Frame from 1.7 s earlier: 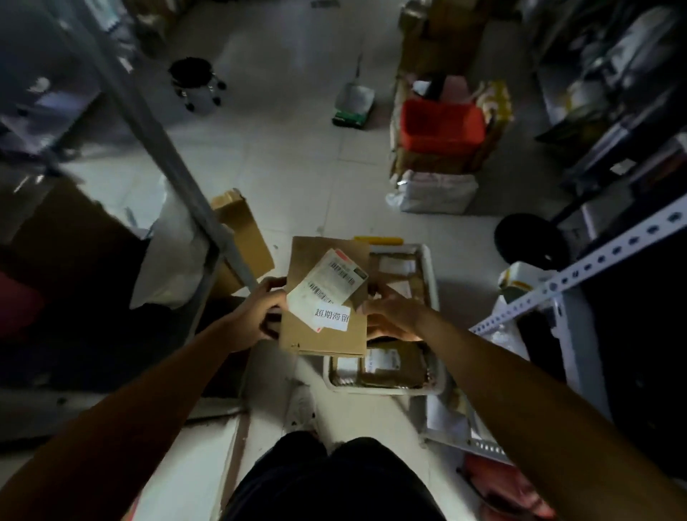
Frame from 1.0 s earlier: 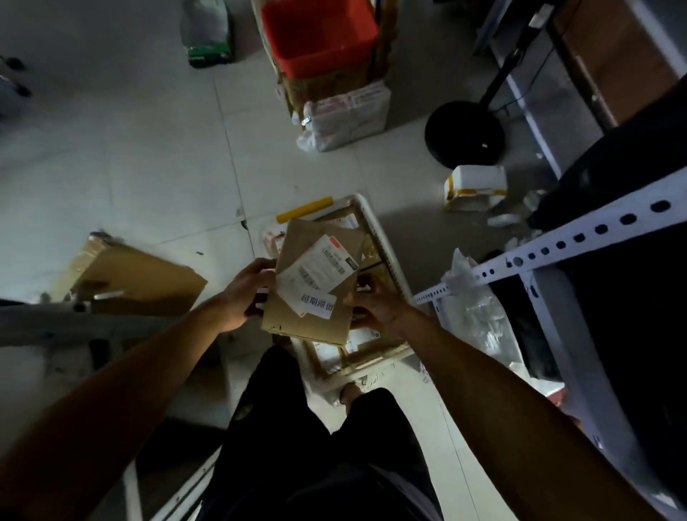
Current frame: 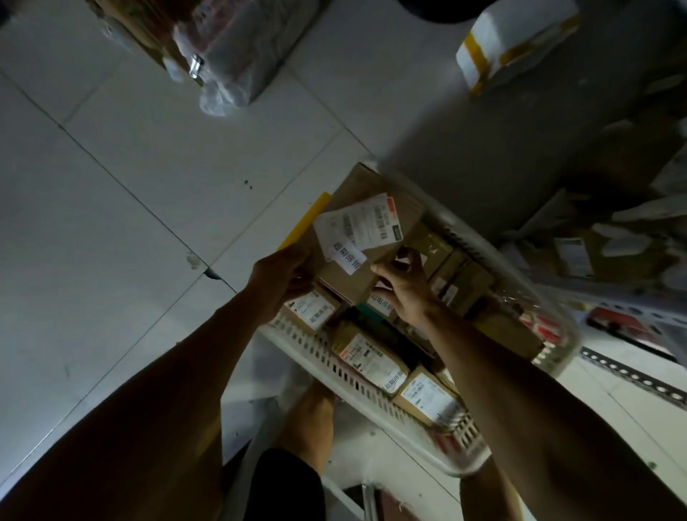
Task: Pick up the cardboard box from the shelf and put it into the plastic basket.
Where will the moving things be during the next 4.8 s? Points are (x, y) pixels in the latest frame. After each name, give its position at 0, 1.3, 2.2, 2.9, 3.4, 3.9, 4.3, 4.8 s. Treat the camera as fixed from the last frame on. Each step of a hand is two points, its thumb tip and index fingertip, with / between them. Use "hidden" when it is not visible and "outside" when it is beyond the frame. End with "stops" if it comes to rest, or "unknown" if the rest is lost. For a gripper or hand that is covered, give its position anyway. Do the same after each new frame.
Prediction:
left hand: (307, 252)/(303, 254) (336, 269)/(335, 251) outside unknown
right hand: (370, 269)/(385, 252) (379, 274)/(390, 264) outside unknown

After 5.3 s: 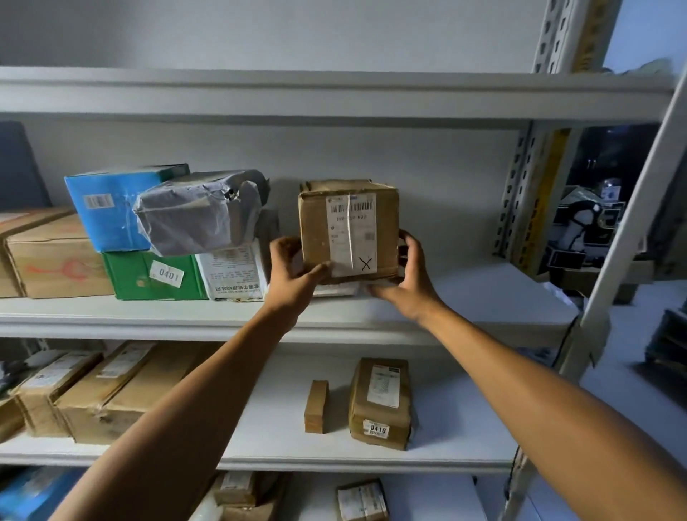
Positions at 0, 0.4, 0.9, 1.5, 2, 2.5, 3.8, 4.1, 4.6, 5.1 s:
cardboard box with X-marked label: (348, 231) (375, 235) (354, 304) (370, 360) (312, 368) (284, 353) (93, 442) outside hidden hidden
left hand: (333, 269)/(303, 246) (345, 289)/(326, 240) (315, 344)/(299, 308) (333, 387)/(320, 311) (261, 336)/(274, 341) (218, 325)/(265, 355) outside/(36, 465) outside unknown
right hand: (363, 286)/(397, 232) (385, 289)/(421, 236) (399, 330)/(393, 287) (431, 305)/(408, 308) (375, 354)/(368, 327) (334, 382)/(331, 321) (152, 437)/(173, 397) outside unknown

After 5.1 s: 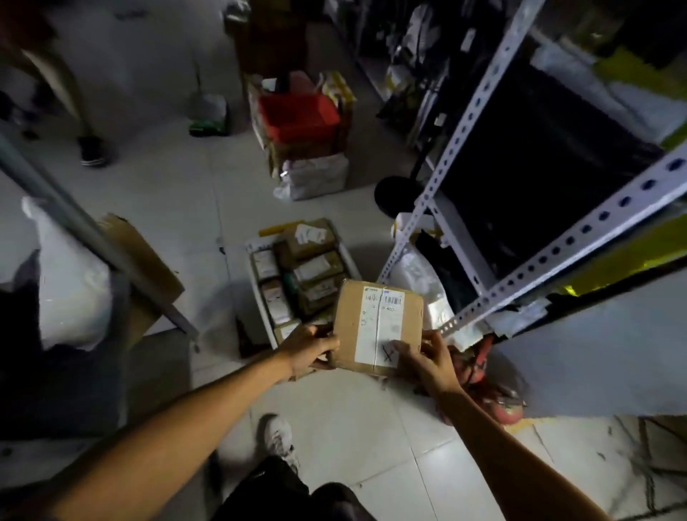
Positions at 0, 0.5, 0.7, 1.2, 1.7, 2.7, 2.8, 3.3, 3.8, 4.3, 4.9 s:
cardboard box with X-marked label: (377, 328) (287, 254) (270, 237) (259, 226) (263, 231) (262, 233) (261, 234) (259, 233) (243, 197) hidden hidden
left hand: (338, 346)/(343, 343) (265, 274)/(269, 277) (250, 251)/(251, 251) (245, 241)/(246, 247) (253, 245)/(251, 244) (251, 247)/(248, 246) (251, 247)/(246, 245) (250, 249)/(249, 245) (267, 204)/(279, 197) (333, 184)/(353, 182) (474, 376)/(494, 382)
right hand: (392, 346)/(409, 338) (300, 262)/(317, 256) (286, 245)/(297, 240) (264, 222)/(288, 227) (273, 239)/(289, 236) (271, 243)/(281, 240) (271, 244)/(281, 240) (273, 245)/(281, 233) (299, 208)/(299, 200) (360, 211)/(365, 197) (509, 446)/(515, 416)

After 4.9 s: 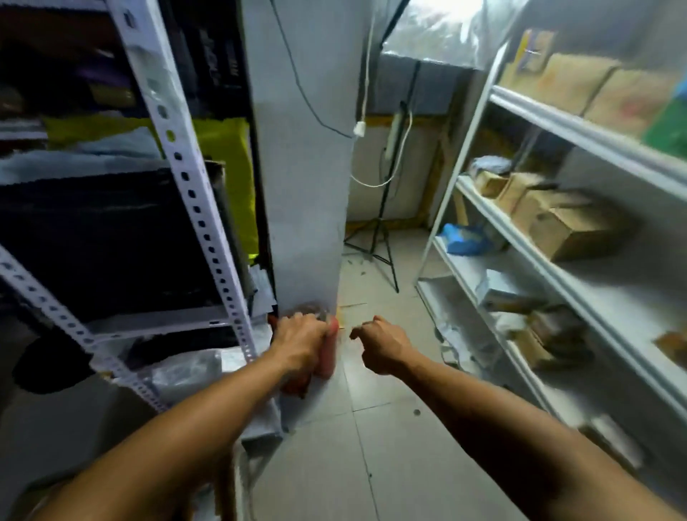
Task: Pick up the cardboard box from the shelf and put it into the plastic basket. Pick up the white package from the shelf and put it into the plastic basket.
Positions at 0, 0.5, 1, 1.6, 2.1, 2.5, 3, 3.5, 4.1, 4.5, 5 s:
left hand: (318, 351)/(326, 336) (524, 277)/(539, 271) outside outside outside outside outside outside outside outside outside
right hand: (369, 345)/(351, 331) (584, 298)/(574, 268) outside outside outside outside outside outside outside outside outside

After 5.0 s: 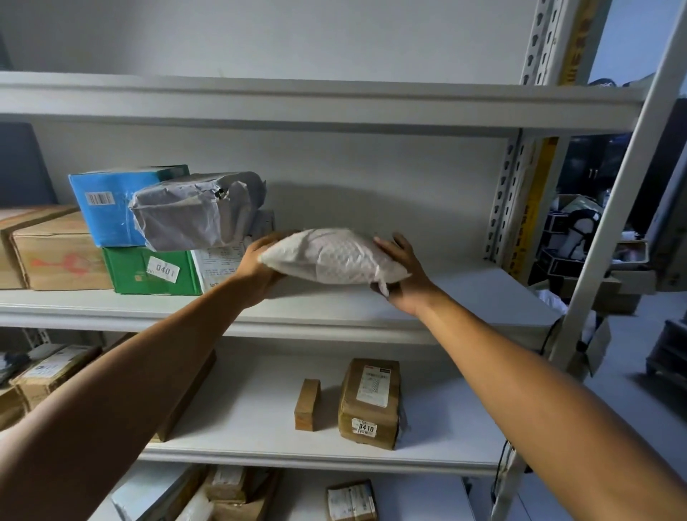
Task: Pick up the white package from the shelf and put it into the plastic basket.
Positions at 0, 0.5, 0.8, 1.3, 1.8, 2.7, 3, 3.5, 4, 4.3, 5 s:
white padded mailer: (334, 257) (343, 229) (348, 236) (347, 288) (359, 283) (359, 283) (359, 283) (359, 283) (359, 283) hidden hidden
gray plastic-wrapped package: (198, 211) (198, 211) (198, 211) (198, 211) (198, 211) (214, 212) (223, 238) (197, 313) (84, 411) outside hidden
left hand: (296, 257)/(300, 247) (309, 221)/(308, 205) (330, 247)/(321, 196) (339, 279)/(332, 258) (240, 240)/(233, 268) (178, 220)/(173, 229) (184, 291)/(182, 259) (138, 358)/(142, 336) (17, 496)/(13, 437) outside unknown
right hand: (373, 243)/(376, 237) (374, 221)/(385, 239) (372, 219)/(378, 235) (351, 282)/(350, 269) (280, 229)/(284, 228) (229, 205)/(238, 223) (239, 235)/(244, 234) (201, 350)/(231, 296) (114, 450)/(107, 424) outside unknown

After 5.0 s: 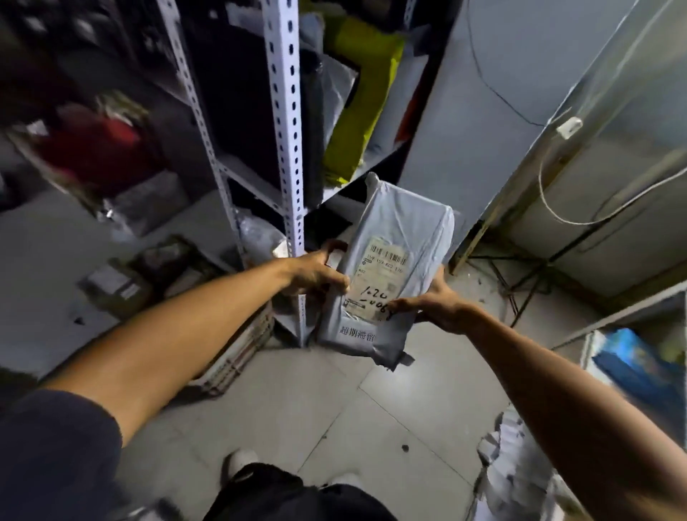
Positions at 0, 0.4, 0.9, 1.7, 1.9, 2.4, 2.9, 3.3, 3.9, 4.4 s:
gray plastic-wrapped package: (386, 272) (266, 310) (174, 339) (138, 305) (131, 311) (137, 318) (142, 325) (142, 326) (102, 295) hidden
left hand: (350, 294)/(350, 256) (237, 336)/(232, 298) (150, 377)/(150, 347) (127, 339)/(116, 329) (126, 335)/(110, 330) (135, 337)/(123, 334) (133, 346)/(129, 345) (141, 349)/(136, 348) (100, 267)/(109, 257) (206, 264)/(214, 259)
right hand: (388, 313)/(407, 267) (284, 345)/(288, 299) (192, 368)/(205, 323) (155, 312)/(160, 289) (149, 317)/(154, 298) (155, 321)/(161, 305) (153, 330)/(159, 320) (161, 331)/(156, 316) (148, 260)/(153, 258) (229, 263)/(235, 255)

